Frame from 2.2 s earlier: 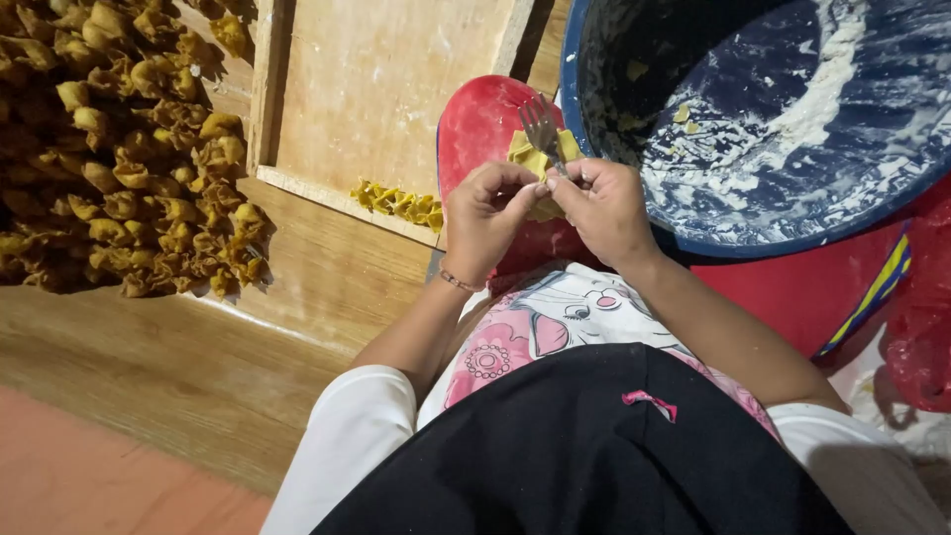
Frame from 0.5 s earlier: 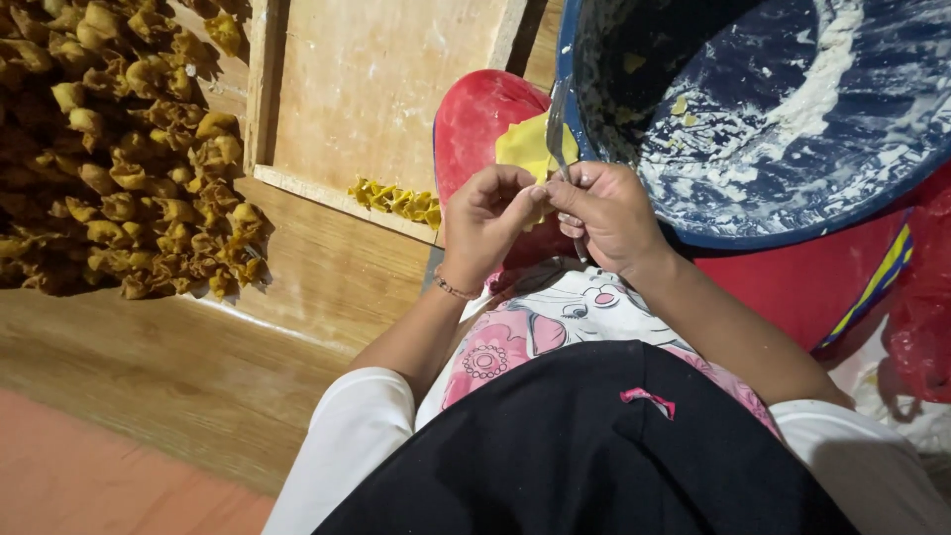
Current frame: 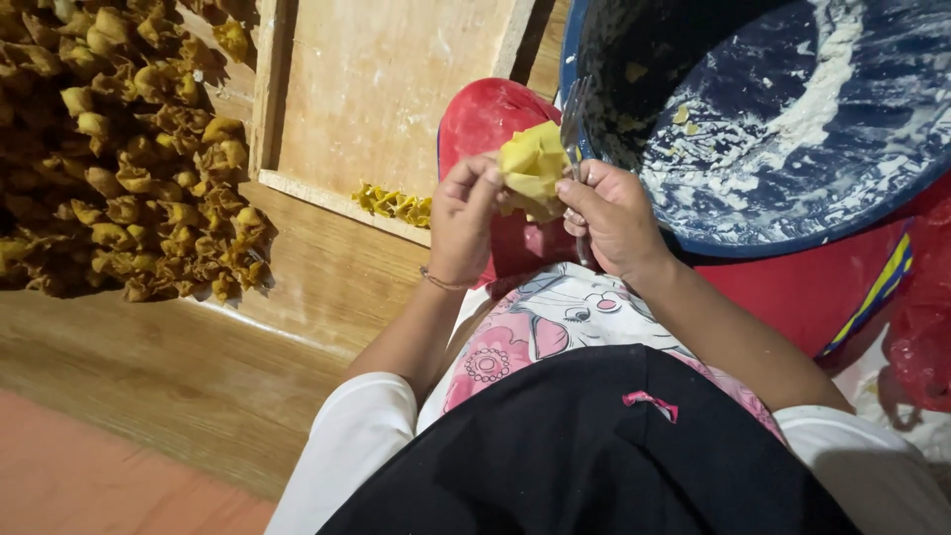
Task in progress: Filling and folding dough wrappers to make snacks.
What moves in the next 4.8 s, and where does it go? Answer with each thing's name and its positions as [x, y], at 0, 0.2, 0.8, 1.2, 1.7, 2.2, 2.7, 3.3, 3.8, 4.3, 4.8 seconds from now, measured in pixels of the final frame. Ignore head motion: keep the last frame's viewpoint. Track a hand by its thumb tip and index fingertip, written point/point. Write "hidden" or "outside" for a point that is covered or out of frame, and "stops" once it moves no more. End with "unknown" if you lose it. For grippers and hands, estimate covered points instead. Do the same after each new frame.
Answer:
metal fork: [575, 163] [571, 159] [584, 152] [585, 164] [840, 132] [815, 136] [808, 137] [749, 183] [671, 181] [643, 153] [655, 157]
stack of yellow dough wrappers: [538, 168] [532, 170] [538, 164] [529, 173] [512, 167] stops
yellow dough wrapper: [517, 166] [518, 170] [493, 171] [409, 145] [465, 155] [466, 136] [467, 152] [543, 152] [554, 144] [591, 139] [570, 128]
left hand: [498, 170]/[503, 174] [494, 174]/[496, 176] [466, 166]/[474, 162] [371, 150]/[391, 126] [417, 141]/[467, 119] [438, 156]/[451, 151] [437, 148]/[475, 117] [517, 143]/[554, 128] [530, 132]/[561, 132] [552, 112]/[582, 120] [541, 102]/[564, 100]
right hand: [556, 182]/[560, 190] [554, 177]/[559, 185] [547, 176]/[560, 177] [567, 176]/[579, 156] [870, 164]/[868, 143] [850, 152]/[837, 135] [851, 161]/[842, 140] [787, 192]/[768, 207] [677, 179]/[672, 179] [649, 165]/[644, 151] [671, 171]/[662, 167]

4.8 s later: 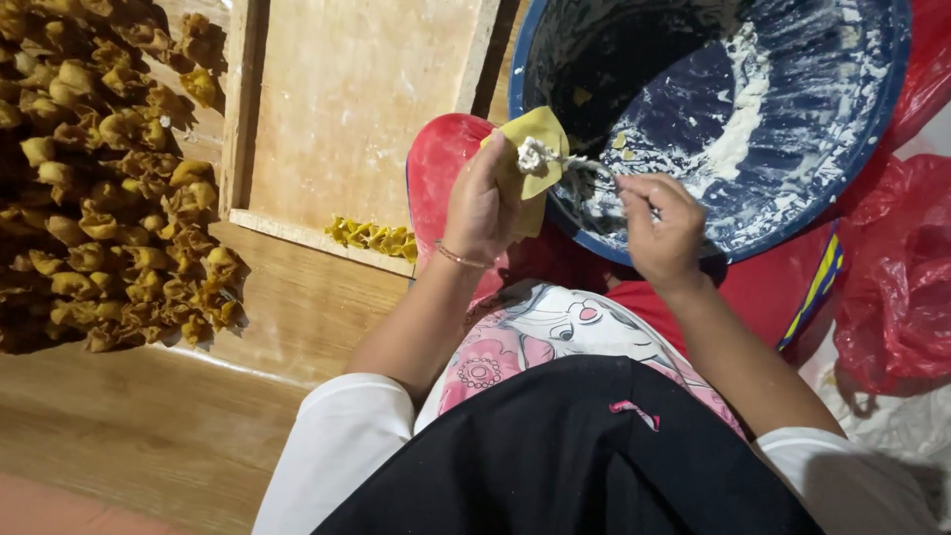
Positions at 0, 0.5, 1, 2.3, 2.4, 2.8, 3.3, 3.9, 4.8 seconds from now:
metal fork: [609, 175] [641, 159] [641, 155] [627, 164] [624, 163] [599, 149] [584, 145] stops
yellow dough wrapper: [530, 153] [534, 172] [571, 172] [563, 201] [559, 200] [430, 170] [342, 205] [366, 223] hidden
left hand: [501, 131]/[523, 129] [513, 142]/[531, 165] [572, 222]/[575, 136] [575, 207]/[581, 193] [573, 201]/[578, 189] [436, 171]/[430, 171] [342, 201]/[342, 198] [352, 218]/[360, 220] [416, 121]/[412, 93]
right hand: [625, 188]/[616, 184] [645, 164]/[644, 162] [600, 166]/[609, 162] [588, 174]/[602, 164] [585, 171]/[599, 161] [580, 169]/[587, 158] [577, 167]/[576, 159] [581, 166]/[578, 156] [591, 162]/[591, 146]

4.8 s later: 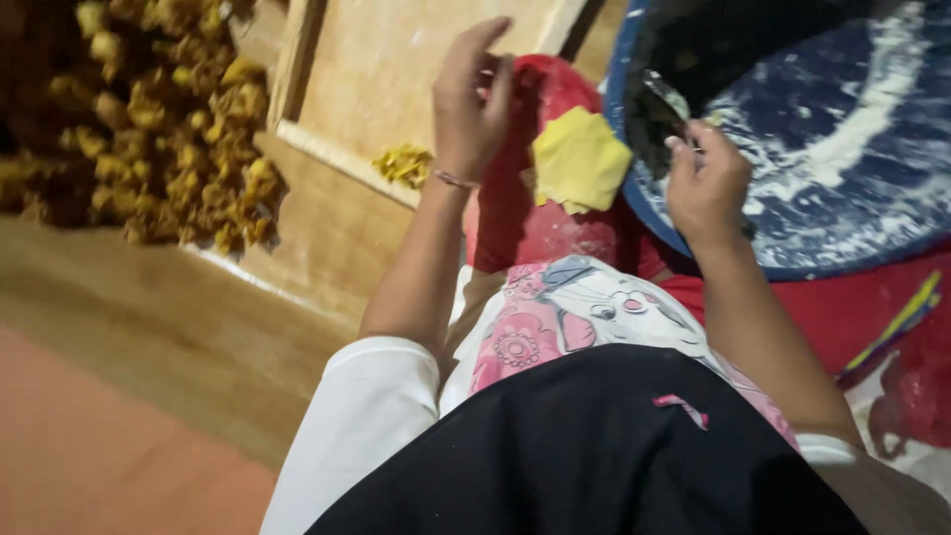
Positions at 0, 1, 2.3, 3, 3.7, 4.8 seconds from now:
metal fork: [684, 122] [734, 130] [755, 145] [679, 147] [870, 117] [674, 137]
yellow dough wrapper: hidden [586, 145] [591, 147] [639, 106] [606, 111] [632, 100]
left hand: [503, 60]/[507, 25] [604, 184]/[604, 182] [560, 128]/[556, 155] [602, 71]/[636, 76] [567, 80]/[579, 123] [595, 55]/[609, 100]
right hand: [680, 141]/[685, 123] [724, 134]/[736, 117] [744, 147]/[741, 137] [682, 172]/[685, 145] [796, 176]/[837, 161] [686, 164]/[680, 138]

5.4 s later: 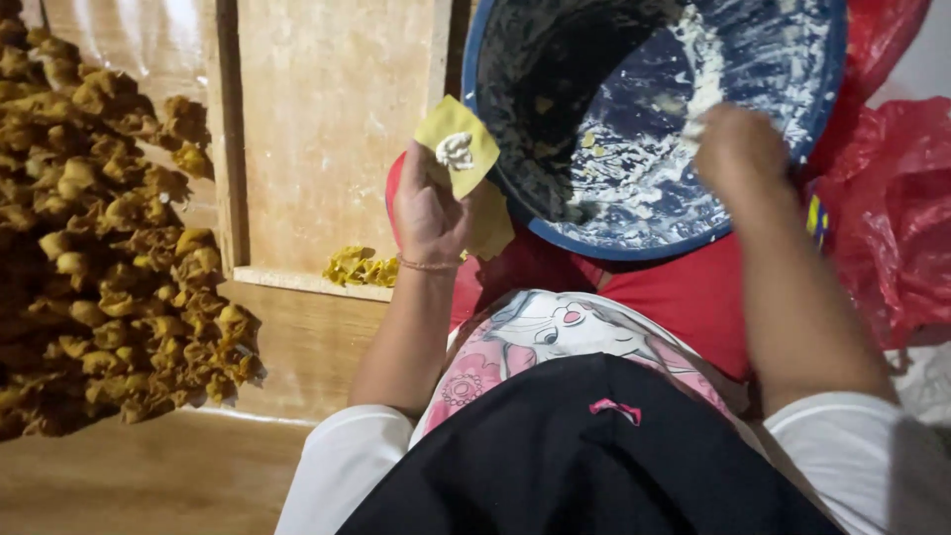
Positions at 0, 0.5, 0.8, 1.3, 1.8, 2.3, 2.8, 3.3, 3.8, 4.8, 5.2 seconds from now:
metal fork: [698, 129] [724, 104] [719, 120] [636, 123] [596, 150] [568, 159] [599, 156] [591, 159] [600, 143] [550, 139] [543, 139]
yellow dough wrapper: [456, 147] [493, 166] [496, 166] [498, 164] [506, 177] [530, 181] [549, 174] [543, 181] [543, 201] [306, 253] [314, 260]
left hand: [412, 141]/[425, 184] [454, 154]/[474, 175] [458, 152]/[474, 166] [465, 144]/[492, 155] [468, 138]/[494, 160] [496, 156]/[526, 157] [522, 188]/[526, 168] [533, 182]/[534, 174] [540, 210]/[558, 189] [301, 257]/[310, 262] [309, 260]/[315, 275]
right hand: [715, 149]/[702, 130] [748, 119]/[763, 95] [746, 129]/[755, 127] [654, 137]/[645, 122] [616, 153]/[606, 151] [549, 168]/[561, 161] [561, 173]/[572, 168] [549, 174]/[563, 152] [563, 181]/[574, 146] [545, 167]/[545, 152] [538, 167]/[538, 156]

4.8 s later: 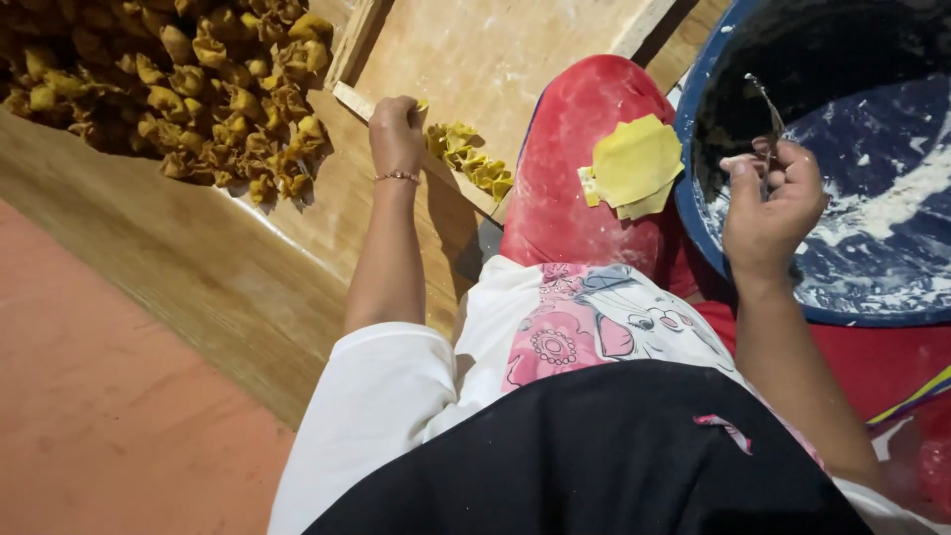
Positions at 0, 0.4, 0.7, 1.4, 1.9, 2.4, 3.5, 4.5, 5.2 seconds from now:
metal fork: [776, 134] [769, 130] [771, 131] [845, 141] [879, 198] [891, 216] [843, 165] [808, 140] [842, 130]
yellow dough wrapper: [421, 108] [422, 120] [429, 131] hidden hidden hidden hidden hidden hidden
yellow dough wrapper: hidden hidden hidden hidden [681, 149] [761, 106] [750, 89] [737, 81] [766, 146]
left hand: [413, 110]/[420, 120] [416, 118]/[416, 136] [413, 131]/[427, 132] [644, 180]/[646, 180] [657, 163]/[680, 151] [759, 92]/[762, 71] [741, 64]/[752, 59] [714, 38]/[717, 81] [766, 109]/[765, 129]
right hand: [744, 161]/[759, 144] [738, 157]/[750, 145] [743, 158]/[755, 144] [823, 162]/[835, 150] [855, 214]/[881, 204] [817, 225]/[866, 235] [822, 179]/[826, 156] [815, 172]/[816, 142] [795, 152]/[799, 149]

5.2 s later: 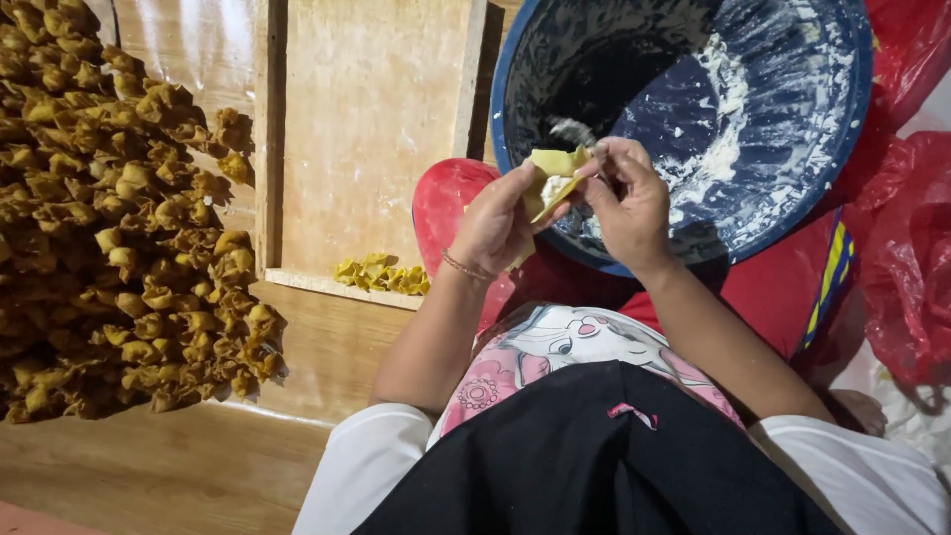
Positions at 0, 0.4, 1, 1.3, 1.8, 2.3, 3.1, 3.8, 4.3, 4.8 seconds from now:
metal fork: [593, 147] [620, 158] [612, 149] [614, 151] [604, 147] [592, 148] [592, 148] [592, 152] [647, 161] [755, 127]
yellow dough wrapper: [556, 180] [574, 179] [566, 179] [571, 205] [404, 207] [314, 259] hidden hidden hidden hidden
yellow dough wrapper: hidden hidden hidden hidden hidden hidden hidden hidden [494, 217] [476, 234]
left hand: [536, 159]/[553, 167] [552, 190]/[555, 175] [558, 183]/[554, 173] [575, 213]/[580, 190] [413, 213]/[407, 209] [314, 259]/[318, 260] [394, 253]/[400, 261] [501, 259]/[498, 247] [504, 253]/[504, 242] [446, 217]/[458, 217]
right hand: [574, 175]/[576, 172] [593, 177]/[596, 173] [585, 180]/[590, 154] [586, 184]/[594, 159] [592, 175]/[604, 157] [587, 173]/[588, 158] [588, 171]/[591, 157] [594, 173]/[591, 160] [636, 170]/[642, 160] [715, 186]/[775, 132]

